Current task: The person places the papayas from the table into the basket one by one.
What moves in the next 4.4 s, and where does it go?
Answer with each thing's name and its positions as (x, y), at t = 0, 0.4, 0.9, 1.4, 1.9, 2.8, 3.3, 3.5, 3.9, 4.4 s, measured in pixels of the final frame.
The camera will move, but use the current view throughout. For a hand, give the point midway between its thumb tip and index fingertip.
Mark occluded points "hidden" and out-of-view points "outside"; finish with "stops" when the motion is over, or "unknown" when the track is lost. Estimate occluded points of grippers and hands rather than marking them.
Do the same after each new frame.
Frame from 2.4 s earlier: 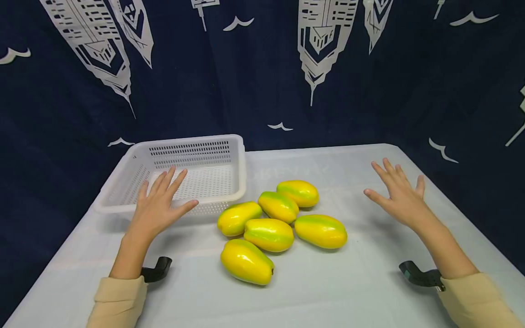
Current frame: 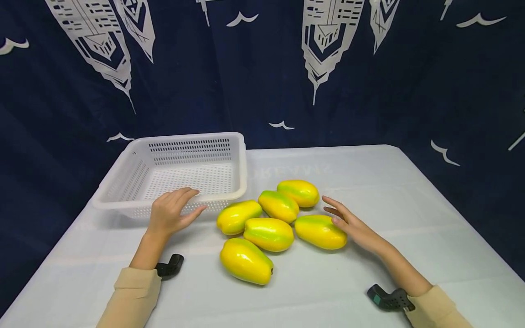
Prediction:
right hand: (333, 207) (333, 209) (329, 215) (329, 216) (328, 217) (328, 225) stops

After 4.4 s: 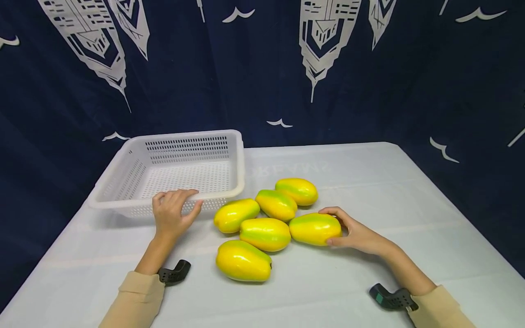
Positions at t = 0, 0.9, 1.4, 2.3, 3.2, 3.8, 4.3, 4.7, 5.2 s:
yellow-green papaya: (315, 230) (316, 222) (315, 219) (312, 215) (308, 212) (302, 208) (296, 204) (292, 199) (284, 193)
right hand: (329, 226) (332, 212) (332, 211) (328, 210) (326, 209) (320, 205) (313, 200) (310, 196) (301, 189)

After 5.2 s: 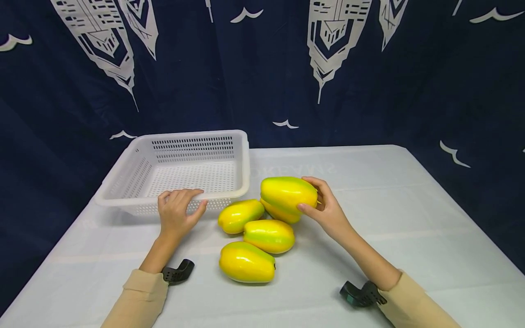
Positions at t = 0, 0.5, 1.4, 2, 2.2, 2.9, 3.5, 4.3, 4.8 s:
yellow-green papaya: (289, 195) (279, 187) (257, 178) (247, 176) (243, 178) (241, 175) (236, 173) (227, 175) (228, 175)
right hand: (306, 192) (296, 182) (274, 173) (262, 171) (258, 173) (251, 173) (246, 173) (241, 177) (241, 178)

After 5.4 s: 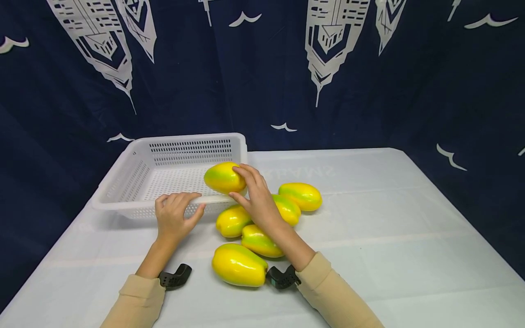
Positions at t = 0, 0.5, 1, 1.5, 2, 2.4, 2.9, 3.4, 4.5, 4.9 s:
right hand: (237, 181) (237, 183) (237, 187) (239, 186) (254, 177) (266, 176) (285, 175) (303, 177) (318, 190) (317, 191)

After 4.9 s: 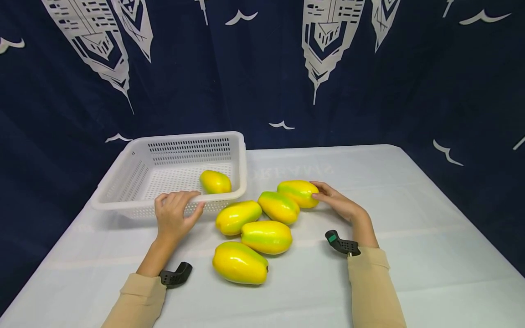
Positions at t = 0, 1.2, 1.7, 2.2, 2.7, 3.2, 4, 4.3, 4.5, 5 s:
yellow-green papaya: (299, 194) (299, 194) (299, 194) (302, 194) (308, 187) (310, 177) (293, 167) (285, 169) (279, 170) (264, 172)
right hand: (316, 188) (315, 193) (314, 192) (316, 188) (322, 179) (326, 169) (312, 160) (304, 162) (298, 164) (283, 165)

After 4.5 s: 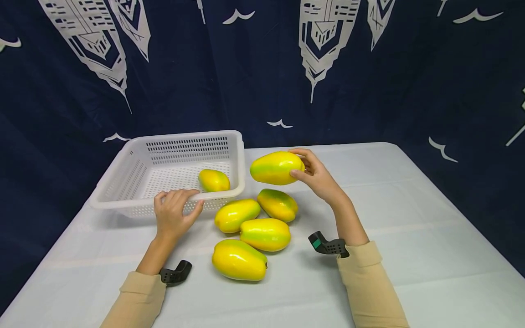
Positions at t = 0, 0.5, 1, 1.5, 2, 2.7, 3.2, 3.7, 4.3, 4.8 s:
yellow-green papaya: (277, 168) (263, 169) (248, 175) (244, 177) (238, 175) (224, 175) (217, 176) (213, 179) stops
right hand: (296, 161) (281, 163) (266, 170) (261, 173) (253, 172) (237, 178) (236, 181) (237, 181) (256, 174) (265, 178)

